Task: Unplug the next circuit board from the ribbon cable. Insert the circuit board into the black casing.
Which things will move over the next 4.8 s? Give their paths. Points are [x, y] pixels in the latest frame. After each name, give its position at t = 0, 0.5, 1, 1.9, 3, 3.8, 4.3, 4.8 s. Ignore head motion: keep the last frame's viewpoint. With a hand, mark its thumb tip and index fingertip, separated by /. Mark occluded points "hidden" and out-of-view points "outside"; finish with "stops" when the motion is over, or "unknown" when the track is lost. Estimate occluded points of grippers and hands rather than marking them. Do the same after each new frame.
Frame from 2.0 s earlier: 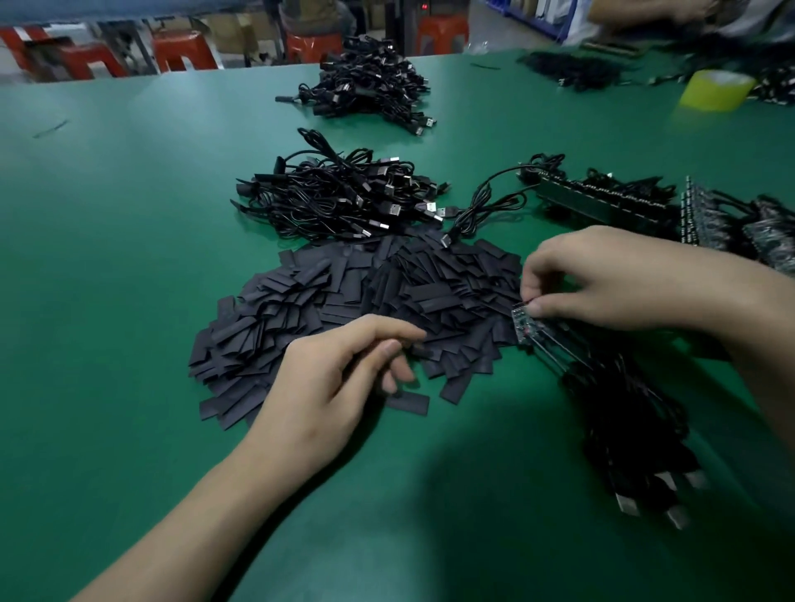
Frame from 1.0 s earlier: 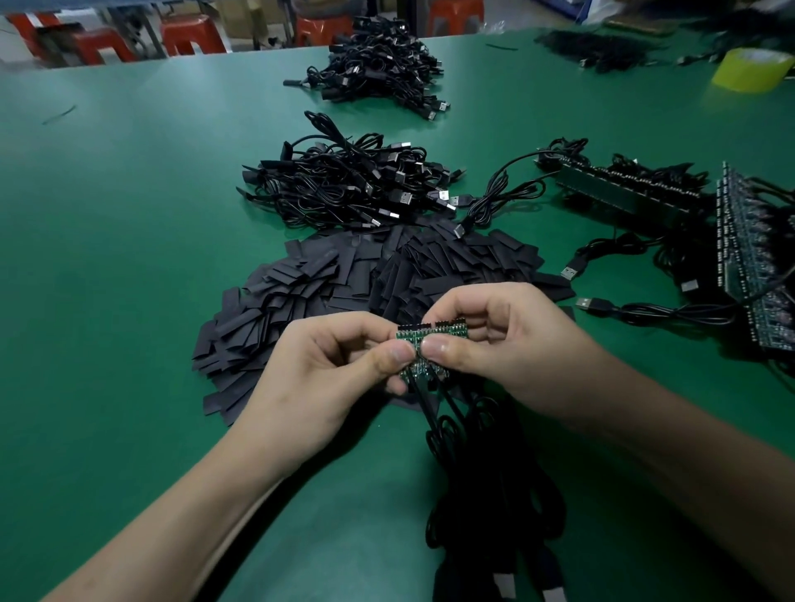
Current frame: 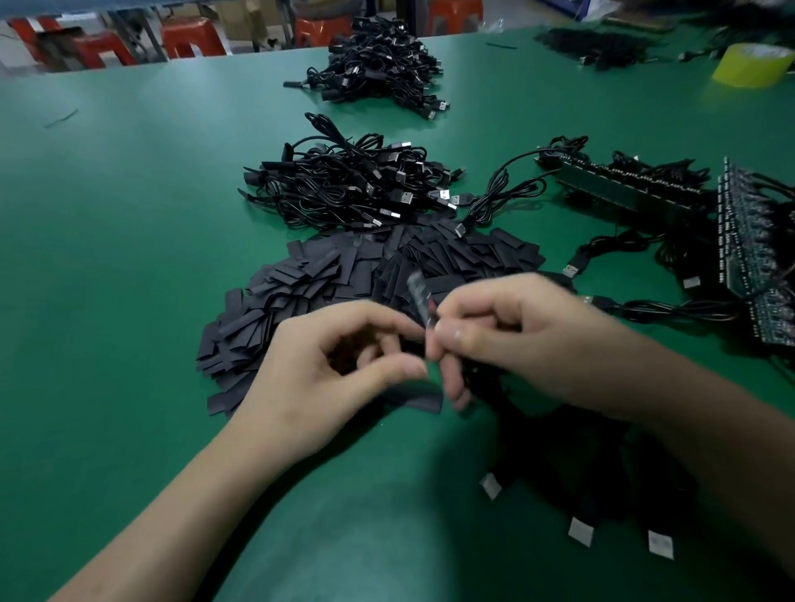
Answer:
small circuit board with USB cable: [421, 295] [424, 287] [429, 284] [435, 314] [436, 361] [417, 344] [415, 329] [416, 333]
flat black sleeve casing: [417, 400] [419, 380] [412, 350] [390, 320] [411, 364] [402, 345] [401, 331] [402, 335]
left hand: [426, 364]/[422, 342] [429, 366]/[420, 372] [433, 367]/[425, 328] [393, 333]/[393, 307] [421, 370]/[428, 341] [417, 347]/[422, 325] [407, 337]/[407, 312] [406, 340]/[408, 311]
right hand: [431, 334]/[439, 365] [427, 329]/[437, 336] [427, 324]/[434, 342] [451, 312]/[491, 345] [437, 357]/[456, 381] [438, 339]/[441, 336] [443, 326]/[451, 324] [439, 331]/[449, 327]

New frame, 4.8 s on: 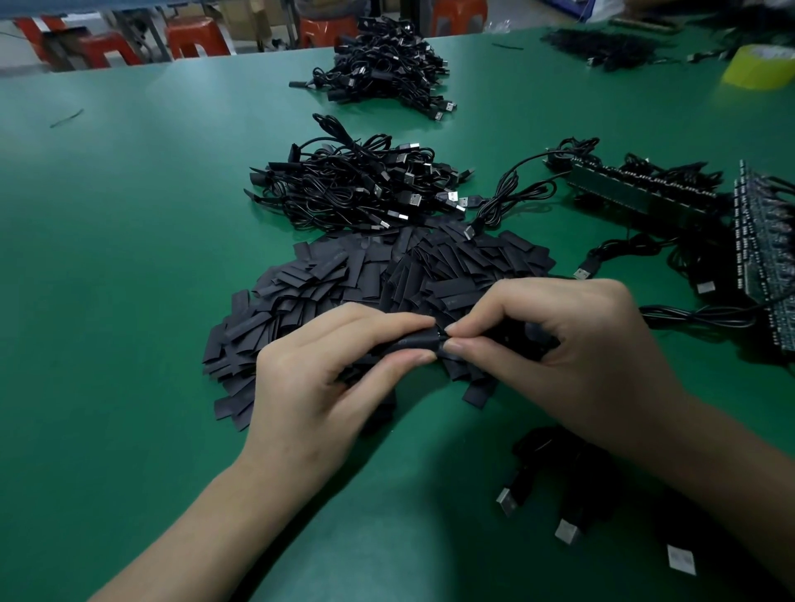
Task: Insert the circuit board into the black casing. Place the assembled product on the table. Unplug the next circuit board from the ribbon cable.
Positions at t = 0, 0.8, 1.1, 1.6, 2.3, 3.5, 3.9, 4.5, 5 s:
small circuit board with USB cable: [427, 339] [415, 321] [414, 309] [424, 311] [336, 162] hidden hidden hidden hidden
small circuit board with USB cable: hidden hidden hidden hidden [562, 344] [562, 344] [575, 347] [448, 361] [438, 350]
small circuit board with USB cable: hidden hidden hidden hidden [575, 343] [575, 343] [589, 346] [465, 352] [455, 344]
small circuit board with USB cable: hidden hidden hidden hidden [587, 342] [587, 342] [602, 349] [483, 343] [473, 340]
flat black sleeve casing: [414, 341] [406, 321] [408, 307] [419, 310] hidden hidden hidden hidden hidden
left hand: [417, 346]/[420, 316] [410, 330]/[396, 289] [388, 315]/[374, 288] [388, 312]/[383, 290] [412, 332]/[416, 304] [416, 329]/[428, 312] [419, 341]/[435, 328] [441, 356]/[439, 373] [446, 363]/[431, 377]
right hand: [451, 338]/[462, 333] [452, 331]/[455, 348] [449, 330]/[453, 349] [458, 321]/[460, 342] [326, 157]/[356, 144] [410, 203]/[417, 205] [563, 356]/[572, 322] [439, 361]/[459, 335] [436, 354]/[443, 354]

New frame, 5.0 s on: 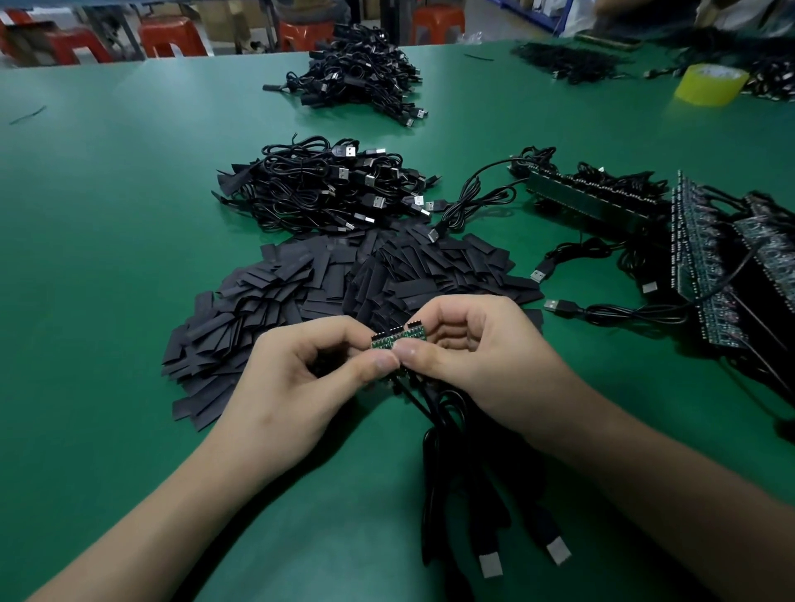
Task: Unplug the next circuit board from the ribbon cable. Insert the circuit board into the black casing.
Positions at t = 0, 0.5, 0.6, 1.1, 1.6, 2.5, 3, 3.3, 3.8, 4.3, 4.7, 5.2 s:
small circuit board with USB cable: [383, 344] [380, 356] [366, 344] [359, 325] [466, 229] [377, 314] [390, 303] [407, 318] [409, 333] [410, 351] [408, 358] [419, 369]
small circuit board with USB cable: [400, 338] [406, 348] [447, 339] [477, 341] [502, 343] hidden hidden hidden hidden hidden hidden hidden
small circuit board with USB cable: [416, 334] [419, 337] [456, 329] [488, 337] [515, 344] hidden hidden hidden hidden hidden hidden hidden
flat black sleeve casing: hidden hidden hidden hidden [342, 376] [349, 361] [376, 347] [366, 337] [369, 338] [372, 351] [377, 356] [390, 375]
left hand: [397, 358]/[386, 372] [407, 364]/[391, 372] [379, 347]/[377, 358] [379, 333]/[366, 340] [400, 396]/[338, 359] [339, 357]/[341, 353] [394, 364]/[382, 332] [378, 351]/[371, 330] [379, 356]/[377, 313] [375, 360]/[386, 327] [381, 368]/[386, 336] [397, 394]/[403, 353]
right hand: [390, 350]/[396, 350] [406, 357]/[403, 361] [440, 350]/[444, 359] [378, 367]/[392, 359] [465, 265]/[464, 298] [378, 348]/[402, 364] [395, 326]/[412, 363] [424, 313]/[468, 351] [424, 330]/[470, 367] [426, 346]/[467, 377] [420, 353]/[459, 386] [430, 356]/[465, 388]

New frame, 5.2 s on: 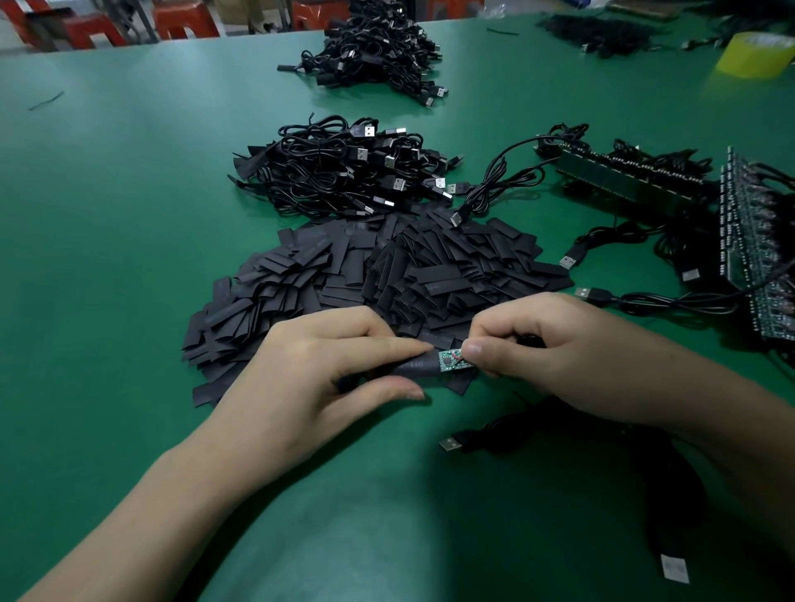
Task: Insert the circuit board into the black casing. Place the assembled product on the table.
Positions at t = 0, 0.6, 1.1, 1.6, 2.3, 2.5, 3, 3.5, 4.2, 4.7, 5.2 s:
small circuit board with USB cable: [450, 360] [432, 330] [418, 337] [416, 329] [413, 327] [414, 326] [412, 333] [406, 305] [404, 297] [366, 278] [367, 161]
flat black sleeve casing: [415, 365] [402, 336] [406, 338] [404, 330] [402, 328] [404, 327] [405, 334] [401, 304] [401, 294] [364, 275] [359, 160]
left hand: [422, 385]/[428, 343] [412, 344]/[420, 319] [418, 342]/[427, 319] [411, 335]/[414, 313] [406, 332]/[409, 306] [412, 333]/[419, 307] [413, 340]/[420, 309] [402, 316]/[375, 273] [411, 322]/[377, 256] [378, 301]/[348, 251] [470, 406]/[458, 361]
right hand: [458, 346]/[495, 381] [456, 329]/[451, 329] [445, 332]/[443, 326] [445, 334]/[447, 326] [444, 332]/[444, 329] [446, 331]/[449, 326] [444, 335]/[445, 325] [449, 324]/[446, 314] [437, 327]/[436, 314] [438, 349]/[433, 332] [465, 183]/[451, 165]

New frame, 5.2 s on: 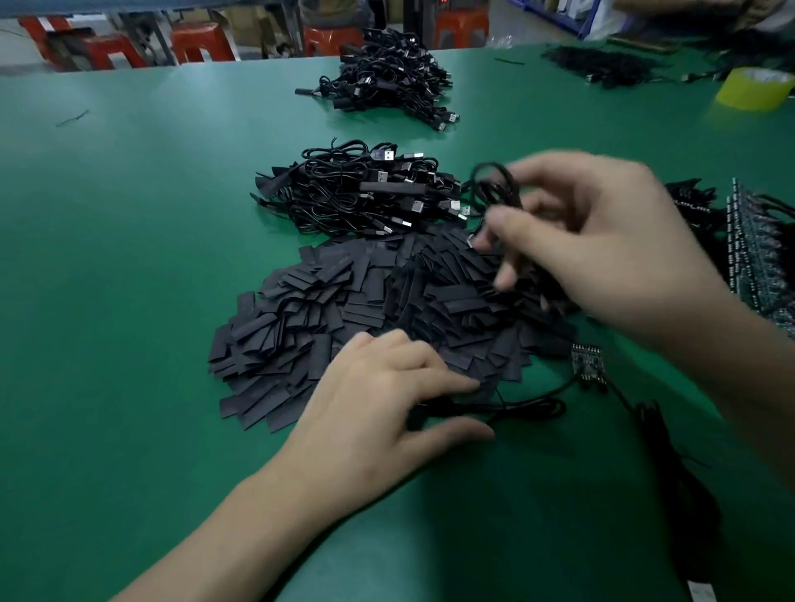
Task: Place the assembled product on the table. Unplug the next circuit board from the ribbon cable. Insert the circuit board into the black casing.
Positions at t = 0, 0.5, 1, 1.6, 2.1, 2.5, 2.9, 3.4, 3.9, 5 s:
small circuit board with USB cable: [400, 189] [281, 160] hidden hidden hidden hidden hidden hidden hidden hidden
small circuit board with USB cable: [580, 362] [580, 362] [580, 362] [568, 383] [442, 344] [441, 344] [443, 352] [434, 338] [444, 338] [458, 333]
small circuit board with USB cable: [596, 364] [596, 364] [596, 364] [582, 378] [459, 339] [458, 341] [460, 349] [486, 355] hidden hidden
flat black sleeve casing: [393, 187] [277, 164] hidden hidden hidden hidden hidden hidden hidden hidden
left hand: [493, 422]/[479, 378] [488, 442]/[488, 406] [498, 456]/[490, 423] [490, 417]/[493, 410] [460, 370]/[439, 372] [450, 355]/[437, 357] [443, 360]/[444, 361] [435, 339]/[434, 343] [430, 342]/[429, 340] [422, 345]/[436, 334]
right hand: [492, 211]/[479, 194] [308, 127]/[304, 92] [421, 216]/[422, 211] [562, 399]/[575, 362] [459, 354]/[456, 342] [455, 354]/[453, 353] [459, 357]/[452, 356] [479, 356]/[478, 364] [436, 379]/[442, 381] [454, 354]/[454, 374]

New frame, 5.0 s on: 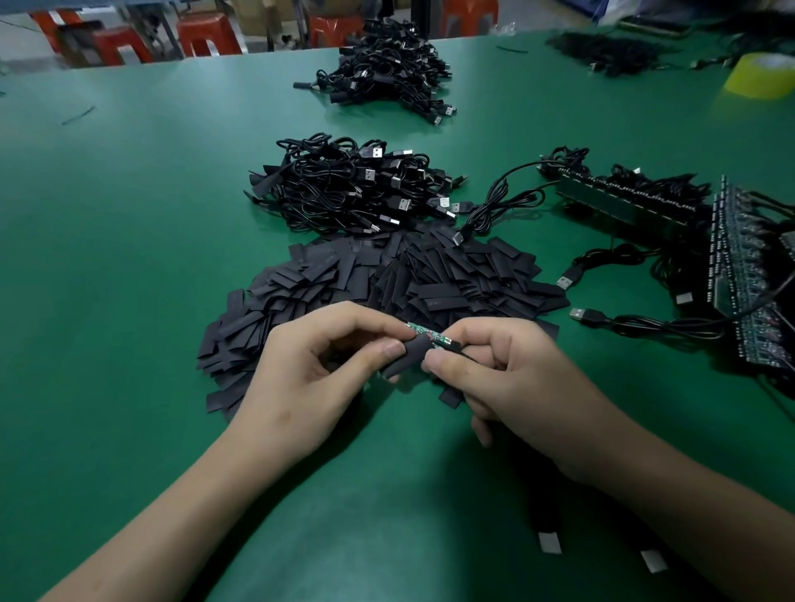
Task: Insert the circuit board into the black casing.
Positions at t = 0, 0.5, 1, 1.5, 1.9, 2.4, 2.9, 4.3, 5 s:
small circuit board with USB cable: [429, 334] [439, 313] [427, 332] [434, 357] [428, 355] [431, 365] [420, 363] [414, 352] [415, 327]
flat black sleeve casing: [407, 355] [392, 332] [388, 332] [396, 361] [392, 355] [402, 367] [407, 364] [405, 353] [413, 326]
left hand: [396, 346]/[409, 335] [397, 346]/[392, 312] [390, 341]/[391, 317] [401, 374]/[404, 345] [396, 363]/[400, 338] [410, 380]/[413, 346] [414, 371]/[414, 347] [412, 361]/[401, 325] [417, 355]/[392, 306]
right hand: [425, 355]/[428, 373] [457, 316]/[457, 358] [453, 328]/[466, 370] [444, 347]/[468, 388] [444, 354]/[461, 390] [440, 360]/[461, 400] [439, 367]/[454, 404] [437, 361]/[444, 387] [436, 353]/[435, 378]

